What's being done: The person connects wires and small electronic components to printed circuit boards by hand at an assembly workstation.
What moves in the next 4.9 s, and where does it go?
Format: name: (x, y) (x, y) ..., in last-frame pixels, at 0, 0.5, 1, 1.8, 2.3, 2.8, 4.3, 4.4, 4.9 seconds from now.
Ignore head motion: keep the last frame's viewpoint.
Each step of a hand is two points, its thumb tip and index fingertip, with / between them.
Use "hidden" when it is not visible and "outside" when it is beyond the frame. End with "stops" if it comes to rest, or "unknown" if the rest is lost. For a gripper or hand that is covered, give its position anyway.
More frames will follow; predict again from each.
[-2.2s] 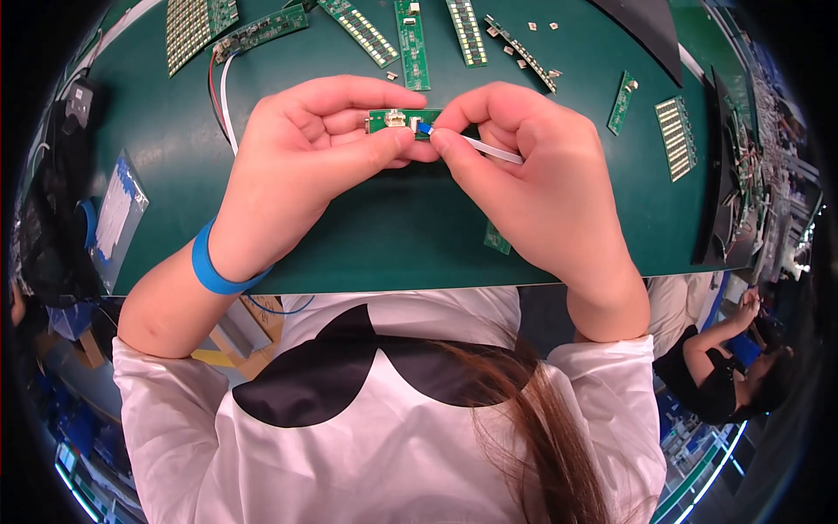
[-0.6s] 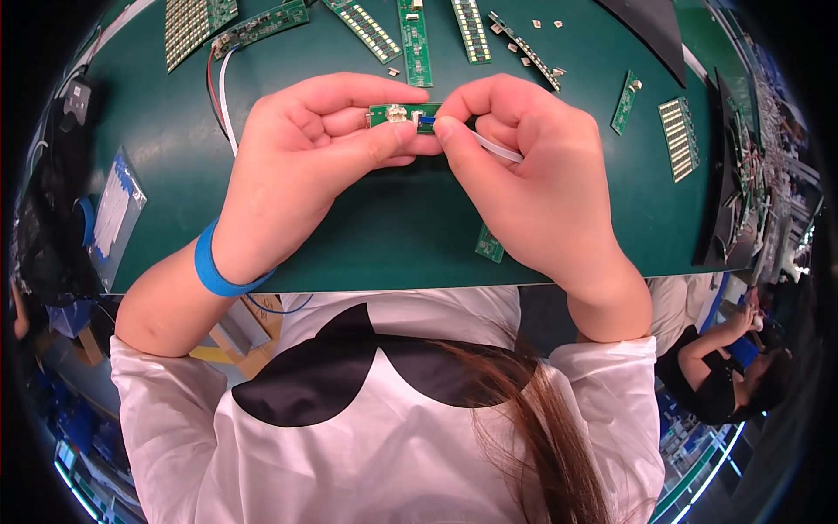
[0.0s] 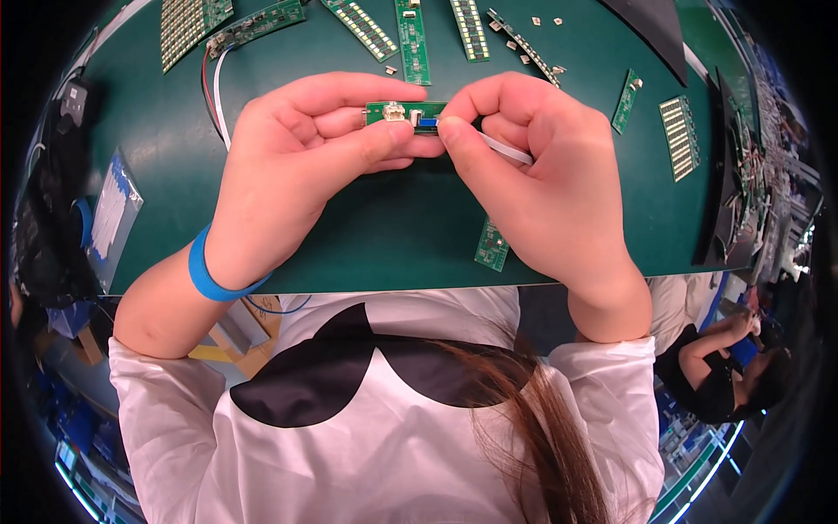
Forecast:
narrow green circuit board with white sockets: (423, 115) (424, 117) (425, 118) (430, 111) (434, 107) (455, 93) (433, 127) (432, 129) (428, 136)
green circuit board with ribbon cable and red-black wire: (494, 241) (490, 241) (493, 242) (489, 230) (506, 231) (470, 226) (481, 234) (484, 235) (476, 237)

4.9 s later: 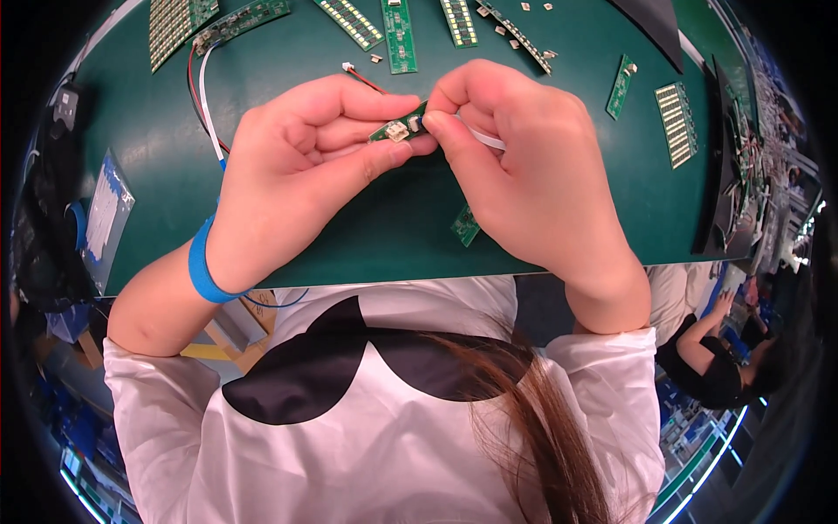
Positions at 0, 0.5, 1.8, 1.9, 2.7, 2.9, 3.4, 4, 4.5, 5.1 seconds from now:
narrow green circuit board with white sockets: (415, 122) (418, 118) (416, 121) (415, 118) (417, 121) (433, 107) (435, 127) (425, 118) (420, 107) (399, 111)
green circuit board with ribbon cable and red-black wire: (467, 224) (481, 215) (471, 221) (465, 219) (470, 204) (474, 199) (475, 218) (469, 223) (472, 222) (448, 221)
left hand: (389, 148)/(410, 104) (392, 138)/(415, 96) (391, 140)/(418, 99) (393, 139)/(416, 98) (394, 142)/(414, 104) (382, 134)/(410, 95) (386, 134)/(416, 82) (379, 129)/(408, 93) (381, 122)/(406, 83) (367, 114)/(376, 95)
right hand: (445, 113)/(449, 110) (455, 110)/(462, 109) (454, 115)/(458, 121) (450, 115)/(454, 121) (444, 123)/(472, 121) (454, 104)/(495, 83) (434, 134)/(450, 152) (414, 127)/(446, 151) (405, 117)/(446, 141) (400, 132)/(417, 137)

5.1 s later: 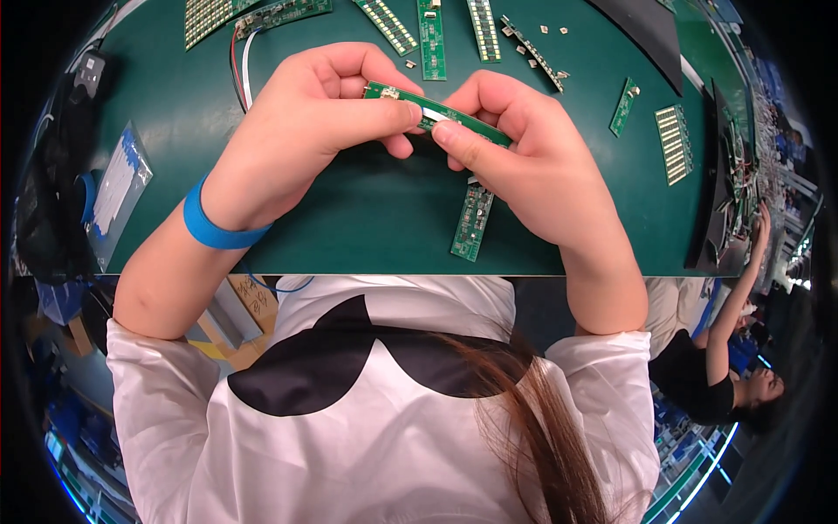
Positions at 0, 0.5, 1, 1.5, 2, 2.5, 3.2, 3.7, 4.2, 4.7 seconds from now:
narrow green circuit board with white sockets: (437, 113) (448, 107) (453, 119) (458, 148) (444, 79) (428, 65) outside (447, 125) (461, 119) (461, 119)
green circuit board with ribbon cable and red-black wire: (473, 215) (491, 200) (492, 225) (511, 233) (542, 151) (541, 156) (497, 118) (571, 146) (707, 207) (662, 294)
narrow green circuit board with white sockets: (625, 106) (625, 106) (625, 106) (625, 106) (625, 106) (625, 106) (625, 106) (625, 106) (625, 106) (592, 110)
left hand: (410, 112)/(416, 96) (417, 124)/(438, 78) (407, 141)/(435, 91) (411, 181)/(431, 151) (405, 107)/(410, 65) (405, 113)/(403, 73) (354, 29)/(361, 6) (427, 129)/(430, 110) (485, 54)/(488, 94) (634, 106)/(618, 74)
right hand: (437, 132)/(449, 138) (463, 112)/(469, 124) (474, 126)/(469, 139) (472, 152)/(473, 160) (521, 60)/(522, 83) (524, 73)/(534, 107) (559, 68)/(533, 38) (638, 89)/(622, 79) (775, 215)/(771, 198) (717, 277)/(716, 268)

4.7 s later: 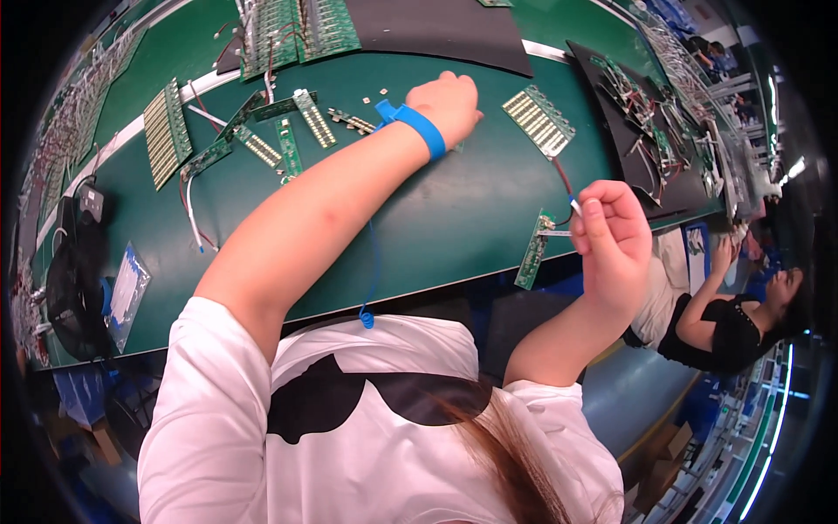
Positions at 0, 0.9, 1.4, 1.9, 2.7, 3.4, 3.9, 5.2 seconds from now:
green circuit board with ribbon cable and red-black wire: (536, 249) (380, 252) (354, 245) (401, 219) (354, 251) (380, 263) (362, 200) (341, 207)
narrow green circuit board with white sockets: (416, 129) (341, 180) (315, 188) (354, 157) (312, 240) (319, 256) (290, 169) (312, 187)
left hand: (480, 113)/(457, 95) (325, 190)/(319, 215) (281, 179)/(285, 219) (313, 153)/(283, 169) (278, 255)/(289, 246) (289, 266)/(286, 266) (268, 177)/(273, 165) (285, 200)/(300, 171)
right hand: (588, 200)/(585, 194) (344, 208)/(371, 213) (324, 207)/(350, 210) (346, 170)/(375, 199) (323, 245)/(357, 247) (331, 263)/(366, 268) (346, 122)/(355, 152) (341, 175)/(330, 161)

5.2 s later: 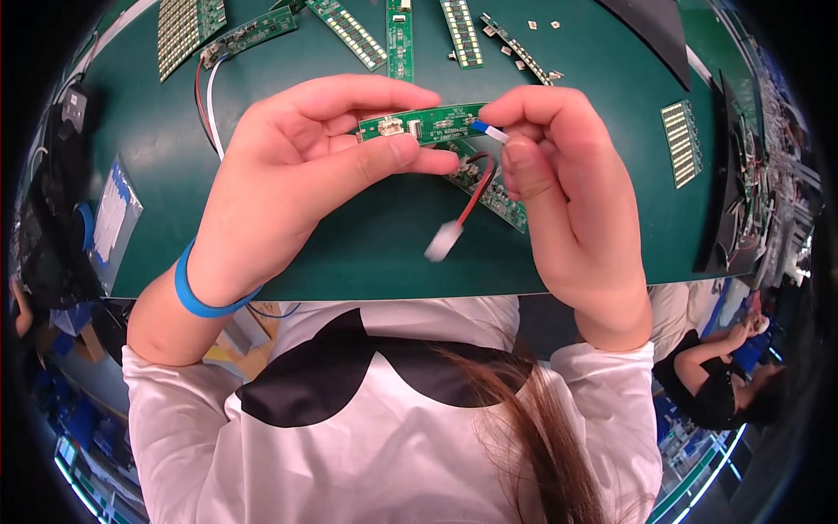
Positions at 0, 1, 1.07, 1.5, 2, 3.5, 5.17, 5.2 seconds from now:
green circuit board with ribbon cable and red-black wire: (498, 194) (468, 177) (468, 177) (464, 175) (460, 173) (464, 179) (397, 233) (392, 235)
narrow green circuit board with white sockets: (429, 124) (439, 135) (439, 134) (439, 134) (436, 135) (424, 136) (388, 131) (391, 135)
left hand: (401, 149)/(431, 101) (413, 163)/(443, 103) (413, 166)/(440, 105) (418, 170)/(441, 104) (421, 167)/(443, 106) (414, 158)/(436, 113) (363, 122)/(401, 82) (362, 127)/(400, 80)
right hand: (512, 142)/(497, 109) (474, 143)/(476, 132) (475, 141)/(476, 132) (468, 142)/(469, 134) (466, 139)/(468, 137) (456, 140)/(464, 138) (437, 210)/(389, 207) (435, 214)/(383, 216)

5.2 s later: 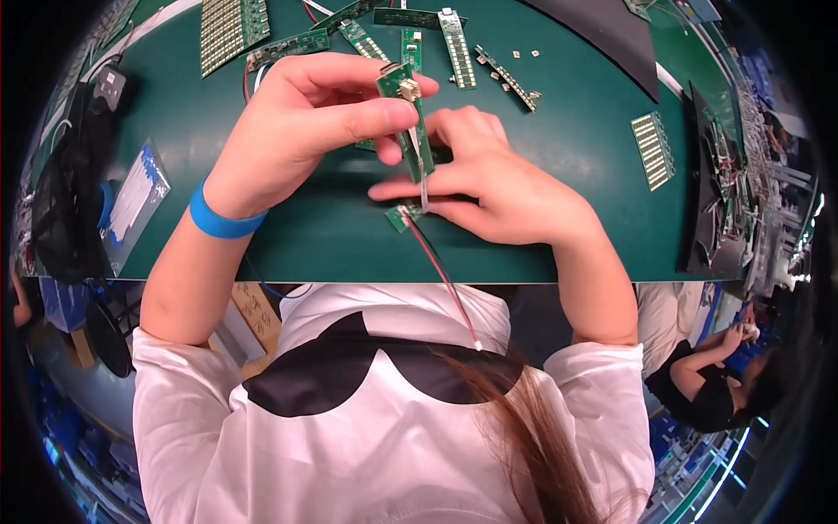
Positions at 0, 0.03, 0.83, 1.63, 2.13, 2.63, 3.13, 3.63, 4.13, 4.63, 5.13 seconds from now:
green circuit board with ribbon cable and red-black wire: (409, 212) (404, 214) (395, 201) (469, 102) (502, 147) (502, 204) (454, 156) (468, 167) (522, 103) (539, 104) (532, 103)
narrow green circuit board with white sockets: (409, 124) (410, 129) (401, 142) (403, 118) (412, 123) (427, 147) (431, 156) (436, 164) (432, 159) (437, 169) (440, 180)
left hand: (392, 115)/(418, 91) (391, 119)/(417, 90) (399, 197)/(412, 132) (404, 126)/(412, 93) (410, 136)/(421, 103) (423, 170)/(442, 125) (425, 188)/(447, 139) (426, 202)/(449, 154) (422, 210)/(436, 145) (425, 191)/(449, 146) (428, 206)/(448, 161)
right hand: (439, 203)/(399, 197) (437, 206)/(394, 205) (430, 165)/(432, 155) (545, 93)/(551, 40) (535, 86)/(512, 111) (463, 162)/(467, 154) (452, 171)/(478, 162) (457, 182)/(465, 163) (468, 167)/(472, 147) (475, 182)/(477, 155) (475, 193)/(482, 165)

